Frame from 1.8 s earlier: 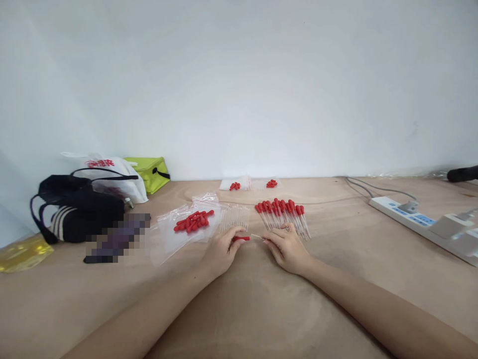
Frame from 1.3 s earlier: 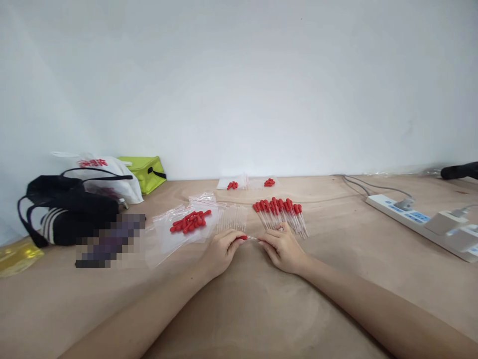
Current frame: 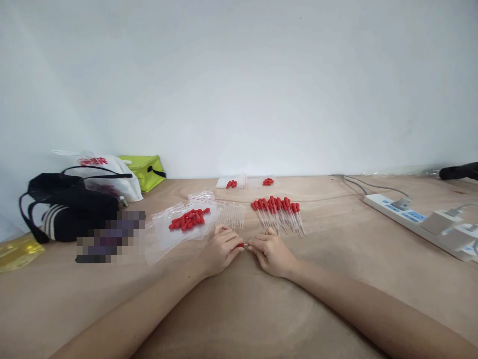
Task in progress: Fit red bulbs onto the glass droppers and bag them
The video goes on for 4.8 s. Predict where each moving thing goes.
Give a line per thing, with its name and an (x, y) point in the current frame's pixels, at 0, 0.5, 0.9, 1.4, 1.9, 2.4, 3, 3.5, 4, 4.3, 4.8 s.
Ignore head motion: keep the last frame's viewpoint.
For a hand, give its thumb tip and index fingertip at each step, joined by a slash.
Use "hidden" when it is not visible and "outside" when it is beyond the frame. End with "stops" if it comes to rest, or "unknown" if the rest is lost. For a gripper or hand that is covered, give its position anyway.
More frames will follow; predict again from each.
red rubber bulb: (240, 245) (252, 205) (249, 206) (247, 207) (247, 207) hidden hidden hidden hidden hidden hidden
clear glass dropper tube: (249, 246) (257, 216) (253, 218) (249, 221) (249, 221) hidden hidden hidden hidden hidden hidden
red rubber bulb: hidden hidden hidden hidden hidden hidden hidden (200, 218) (226, 224) (228, 223) (239, 232)
clear glass dropper tube: hidden hidden hidden hidden hidden hidden hidden (250, 214) (277, 216) (275, 219) (255, 233)
left hand: (244, 247)/(245, 250) (220, 223)/(221, 214) (219, 224)/(221, 220) (203, 214)/(202, 212) (204, 217)/(198, 215) (203, 216)/(195, 220) (202, 216)/(195, 222) (206, 215)/(204, 218) (226, 226)/(224, 229) (227, 226)/(232, 223) (238, 234)/(245, 234)
right hand: (251, 247)/(251, 254) (259, 216)/(258, 214) (254, 212)/(256, 213) (273, 222)/(277, 223) (257, 220)/(261, 223) (251, 213)/(255, 216) (243, 215)/(248, 218) (250, 215)/(254, 218) (279, 216)/(278, 221) (280, 223)/(277, 224) (262, 237)/(260, 239)

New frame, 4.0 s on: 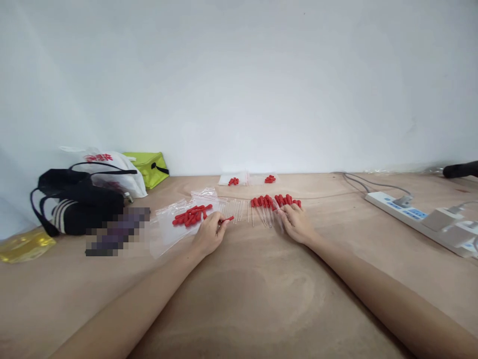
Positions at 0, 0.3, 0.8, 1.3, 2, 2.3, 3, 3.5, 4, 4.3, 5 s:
red rubber bulb: (228, 219) (230, 219) (240, 227) (241, 233) (242, 238) (243, 230) (282, 203) hidden hidden hidden hidden
clear glass dropper tube: (278, 212) (276, 215) (257, 229) (255, 234) (256, 237) (257, 230) (287, 218) hidden hidden hidden hidden
red rubber bulb: hidden hidden hidden hidden hidden hidden hidden hidden (210, 207) (218, 213) (240, 229)
clear glass dropper tube: hidden hidden hidden hidden hidden hidden hidden hidden hidden (257, 210) (262, 227)
left hand: (228, 221)/(226, 224) (229, 222)/(234, 218) (240, 229)/(246, 229) (244, 234)/(246, 236) (248, 239)/(249, 241) (243, 232)/(245, 227) (204, 212)/(206, 211) (204, 213)/(204, 210) (208, 208)/(214, 206) (210, 210)/(214, 204) (238, 230)/(242, 223)
right hand: (280, 213)/(279, 217) (281, 219)/(278, 220) (264, 232)/(262, 234) (263, 234)/(259, 238) (262, 237)/(258, 242) (262, 229)/(263, 233) (277, 206)/(282, 208) (257, 207)/(260, 210) (250, 210)/(251, 212) (259, 212)/(261, 214) (271, 230)/(266, 232)

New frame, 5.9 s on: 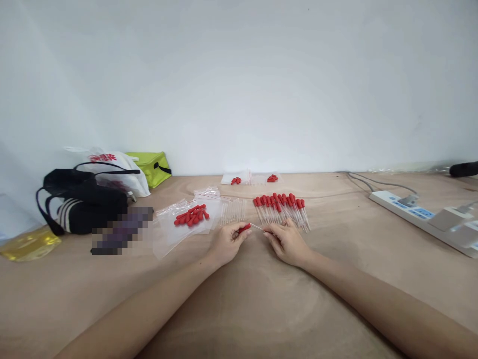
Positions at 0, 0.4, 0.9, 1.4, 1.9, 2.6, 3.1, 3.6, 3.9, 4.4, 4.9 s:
red rubber bulb: (244, 228) (248, 236) (246, 240) (247, 236) (289, 202) hidden hidden hidden hidden hidden hidden
clear glass dropper tube: (259, 228) (262, 236) (260, 237) (259, 235) (292, 216) hidden hidden hidden hidden hidden hidden
red rubber bulb: hidden hidden hidden hidden hidden hidden hidden hidden hidden (206, 205) (212, 195)
clear glass dropper tube: hidden hidden hidden hidden hidden hidden hidden (267, 215) (274, 219) (272, 223) (272, 225)
clear zip bags with pile of red bulbs: (187, 220) (187, 220) (187, 220) (187, 220) (187, 220) (187, 220) (187, 219) (201, 218) (195, 218) (206, 218) (199, 220)
left hand: (250, 233)/(252, 229) (250, 238)/(254, 239) (253, 241)/(254, 245) (250, 238)/(254, 233) (243, 235)/(247, 224) (205, 206)/(206, 202) (216, 210)/(217, 206) (230, 208)/(230, 205) (221, 208)/(221, 204) (211, 204)/(211, 211) (214, 200)/(211, 199)
right hand: (268, 235)/(262, 235) (271, 234)/(266, 238) (268, 237)/(263, 241) (265, 234)/(265, 238) (287, 205)/(285, 203) (249, 207)/(250, 211) (253, 213)/(252, 216) (272, 221)/(269, 216) (278, 225)/(274, 222) (276, 227)/(274, 228) (275, 227)/(274, 230)

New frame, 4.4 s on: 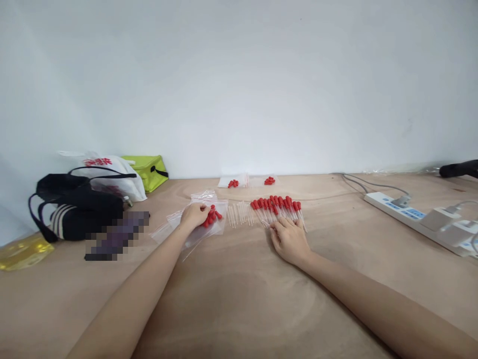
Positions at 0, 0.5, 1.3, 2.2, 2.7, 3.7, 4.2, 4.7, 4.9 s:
red rubber bulb: (203, 208) (210, 198) (234, 231) (239, 235) (239, 241) (257, 209) (264, 201) hidden hidden
clear glass dropper tube: (270, 225) (269, 228) (257, 232) (253, 235) (253, 240) (265, 221) hidden hidden hidden
left hand: (209, 208)/(209, 215) (211, 203)/(209, 202) (240, 235)/(236, 232) (245, 240)/(241, 234) (245, 244)/(248, 244) (233, 230)/(233, 218) (220, 225)/(220, 218) (223, 223)/(222, 216) (226, 218)/(227, 216)
right hand: (273, 229)/(272, 231) (272, 230)/(271, 233) (264, 234)/(261, 237) (259, 238)/(255, 240) (261, 240)/(253, 243) (266, 218)/(266, 223) (264, 203)/(266, 201) (251, 213)/(252, 214) (250, 211)/(252, 213)

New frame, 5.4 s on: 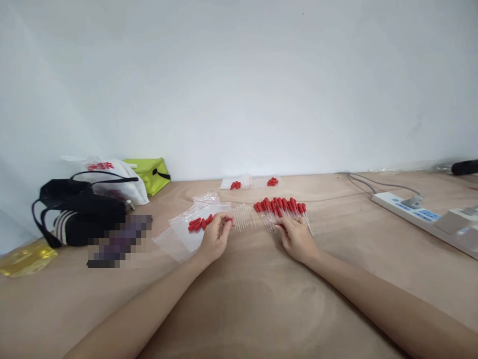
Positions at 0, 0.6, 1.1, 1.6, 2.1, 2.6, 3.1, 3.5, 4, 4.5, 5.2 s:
red rubber bulb: (225, 221) (240, 231) (244, 237) (245, 246) (243, 247) (285, 203) hidden hidden hidden hidden hidden
clear glass dropper tube: (274, 224) (260, 231) (257, 237) (257, 243) (257, 245) (289, 217) hidden hidden hidden hidden hidden
red rubber bulb: hidden (226, 219) (226, 219) (226, 219) (226, 219) (226, 219) (226, 219) (225, 218) (229, 218) (246, 244) (245, 236)
clear glass dropper tube: hidden hidden hidden hidden hidden hidden hidden hidden (257, 213) (265, 235) (260, 238)
left hand: (230, 222)/(233, 219) (240, 235)/(246, 230) (245, 239)/(250, 243) (249, 246)/(250, 252) (252, 248)/(252, 251) (244, 245)/(249, 242) (245, 244)/(250, 241) (227, 223)/(224, 223) (227, 224)/(225, 223) (251, 248)/(253, 245) (248, 238)/(249, 240)
right hand: (279, 227)/(276, 227) (269, 236)/(265, 238) (266, 239)/(261, 242) (267, 243)/(263, 246) (263, 244)/(261, 249) (284, 208)/(282, 204) (273, 210)/(273, 212) (255, 214)/(256, 217) (259, 216)/(261, 218) (275, 239)/(267, 239) (270, 241)/(266, 244)

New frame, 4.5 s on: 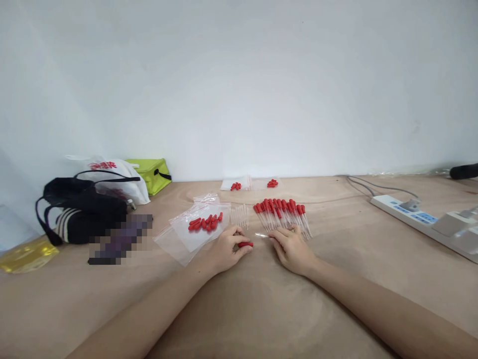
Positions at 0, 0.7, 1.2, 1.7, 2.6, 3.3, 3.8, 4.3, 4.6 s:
clear glass dropper tube: (264, 235) (259, 238) (259, 246) (258, 248) hidden hidden hidden hidden hidden
red rubber bulb: hidden hidden hidden hidden (221, 217) (222, 212) (245, 245) (246, 238) (248, 238)
clear glass dropper tube: hidden hidden hidden hidden hidden (246, 211) (280, 230) (261, 238) (260, 240)
left hand: (251, 248)/(252, 246) (247, 238)/(248, 241) (250, 247)/(252, 252) (253, 250)/(250, 254) (221, 226)/(218, 219) (221, 217)/(219, 217) (244, 249)/(246, 245) (247, 240)/(249, 242) (249, 241)/(254, 244)
right hand: (274, 240)/(267, 240) (269, 242)/(265, 245) (270, 243)/(265, 247) (265, 248)/(265, 255) (253, 218)/(252, 217) (247, 214)/(250, 217) (284, 229)/(281, 229) (271, 241)/(266, 241) (270, 243)/(263, 244)

